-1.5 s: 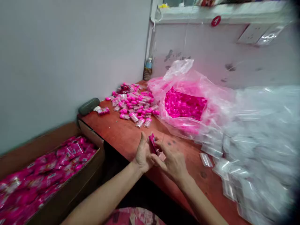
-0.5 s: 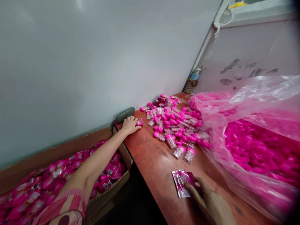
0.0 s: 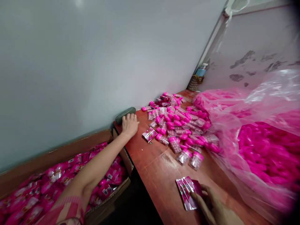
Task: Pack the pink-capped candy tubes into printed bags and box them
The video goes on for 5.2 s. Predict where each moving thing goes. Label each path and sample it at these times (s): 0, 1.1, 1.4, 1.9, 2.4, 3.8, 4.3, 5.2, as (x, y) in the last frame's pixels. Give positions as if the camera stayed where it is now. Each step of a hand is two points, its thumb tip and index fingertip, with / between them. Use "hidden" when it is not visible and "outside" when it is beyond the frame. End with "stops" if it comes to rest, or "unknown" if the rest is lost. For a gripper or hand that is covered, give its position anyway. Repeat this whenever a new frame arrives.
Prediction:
stack of pink printed bags: (188, 193) (191, 198) stops
pink printed bag: hidden hidden (202, 194) (195, 188) (185, 187) (181, 199) (186, 201) (188, 205)
pink-capped candy tube: (196, 161) (196, 161) (196, 161) (196, 161) (199, 159) (206, 166) (206, 166) (214, 207)
left hand: (141, 123)/(139, 118) (197, 202)/(196, 190) (205, 209)/(209, 196) (201, 199)/(202, 202) (191, 191)/(188, 195) (168, 214)/(170, 205) (188, 201)/(190, 201) (186, 191)/(189, 198)
right hand: (200, 194)/(198, 188) (220, 214)/(212, 208) (216, 205)/(211, 190) (207, 200)/(204, 187) (197, 157)/(207, 155) (186, 198)/(185, 181) (207, 182)/(205, 178) (196, 205)/(203, 210)

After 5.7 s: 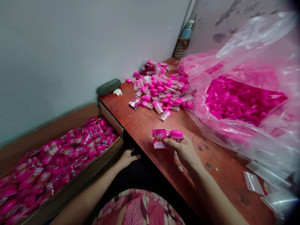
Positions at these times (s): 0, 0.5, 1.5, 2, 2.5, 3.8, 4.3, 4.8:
pink printed bag: (160, 136) (160, 138) (163, 137) (166, 136) (173, 136) (161, 136) hidden hidden
pink-capped candy tube: (176, 137) (176, 138) (184, 146) (176, 153) (175, 149) (162, 138) hidden hidden
left hand: (141, 156)/(141, 149) (140, 152)/(143, 146) (163, 132)/(162, 136) (165, 130)/(164, 134) (175, 135)/(175, 138) (158, 140)/(160, 144) (168, 142)/(170, 134) (169, 142)/(172, 133)
right hand: (165, 138)/(170, 140) (164, 140)/(168, 142) (179, 150)/(175, 147) (173, 159)/(171, 156) (173, 155)/(171, 155) (173, 153)/(175, 154) (181, 153)/(179, 157) (176, 137)/(178, 132)

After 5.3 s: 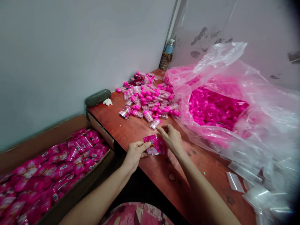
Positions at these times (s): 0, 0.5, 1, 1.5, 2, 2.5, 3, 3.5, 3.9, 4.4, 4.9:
pink printed bag: (151, 144) (141, 139) (147, 137) (153, 137) (156, 138) (155, 139) (155, 140) (156, 144) (153, 147) hidden hidden
pink-capped candy tube: (155, 124) (163, 125) (156, 149) (158, 150) (160, 152) (158, 155) (157, 153) (157, 151) (154, 149) hidden hidden
left hand: (151, 142)/(152, 146) (142, 136)/(141, 139) (145, 136)/(146, 138) (158, 141)/(155, 140) (161, 145)/(161, 150) (159, 145)/(160, 153) (160, 149)/(159, 155) (162, 151)/(161, 159) (160, 155)/(160, 160) (147, 151)/(146, 139) (158, 150)/(161, 147)
right hand: (157, 128)/(160, 128) (162, 127)/(166, 128) (159, 155)/(158, 152) (160, 156)/(159, 152) (162, 155)/(161, 151) (160, 157)/(159, 155) (161, 158)/(159, 157) (161, 158)/(159, 158) (158, 161)/(161, 157) (168, 158)/(166, 161) (169, 152)/(167, 151)

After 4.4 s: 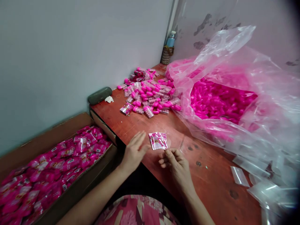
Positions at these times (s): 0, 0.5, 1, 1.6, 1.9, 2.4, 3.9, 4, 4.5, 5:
pink printed bag: hidden hidden (148, 134) (134, 129) (138, 128) (151, 131) (148, 131) (150, 129) (152, 136) hidden
pink-capped candy tube: (149, 112) (149, 112) (149, 112) (151, 113) (150, 139) (156, 143) (154, 146) (154, 145) (154, 140) hidden
left hand: (146, 145)/(145, 133) (158, 145)/(161, 141) (149, 137)/(152, 139) (134, 129)/(135, 131) (138, 128)/(140, 130) (153, 134)/(154, 137) (152, 136)/(153, 141) (152, 134)/(154, 140) (159, 142)/(160, 148) (147, 141)/(145, 131)
right hand: (167, 151)/(166, 154) (168, 146)/(167, 145) (154, 133)/(155, 129) (149, 117)/(151, 120) (149, 143)/(148, 146) (154, 146)/(152, 149) (159, 150)/(160, 145) (157, 152)/(158, 148) (157, 148)/(159, 147) (168, 145)/(168, 151)

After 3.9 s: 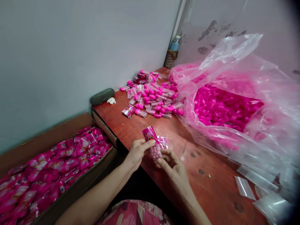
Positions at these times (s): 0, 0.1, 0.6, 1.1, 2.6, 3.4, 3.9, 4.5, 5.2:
pink printed bag: (150, 136) (152, 134) (155, 141) hidden hidden hidden hidden hidden hidden
pink printed bag: hidden hidden hidden hidden (144, 138) (147, 134) (152, 137) (154, 136) (156, 136)
left hand: (154, 141)/(155, 146) (154, 139)/(156, 145) (162, 148)/(162, 153) (149, 145)/(147, 135) (144, 138)/(143, 143) (145, 132)/(145, 135) (150, 135)/(150, 137) (155, 139)/(155, 141) (161, 141)/(160, 145)
right hand: (161, 157)/(162, 151) (159, 158)/(160, 154) (159, 154)/(161, 153) (171, 151)/(170, 157) (159, 115)/(165, 113) (158, 147)/(156, 152) (160, 153)/(158, 157) stops

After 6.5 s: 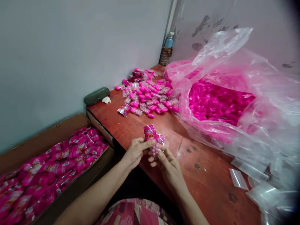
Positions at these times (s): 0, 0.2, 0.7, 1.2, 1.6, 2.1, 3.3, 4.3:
pink printed bag: hidden hidden hidden (156, 138) (148, 136) (141, 133) (150, 140) (149, 146)
left hand: (156, 142)/(156, 145) (158, 149)/(158, 153) (142, 144)/(142, 134) (153, 144)/(156, 139) (147, 137)/(150, 140) (138, 132)/(139, 137) (148, 145)/(150, 147) (148, 146)/(150, 150)
right hand: (160, 151)/(156, 148) (156, 150)/(159, 149) (168, 145)/(167, 149) (162, 141)/(164, 137) (154, 132)/(154, 131) (155, 116)/(154, 114) (154, 132)/(157, 121) (145, 137)/(143, 126)

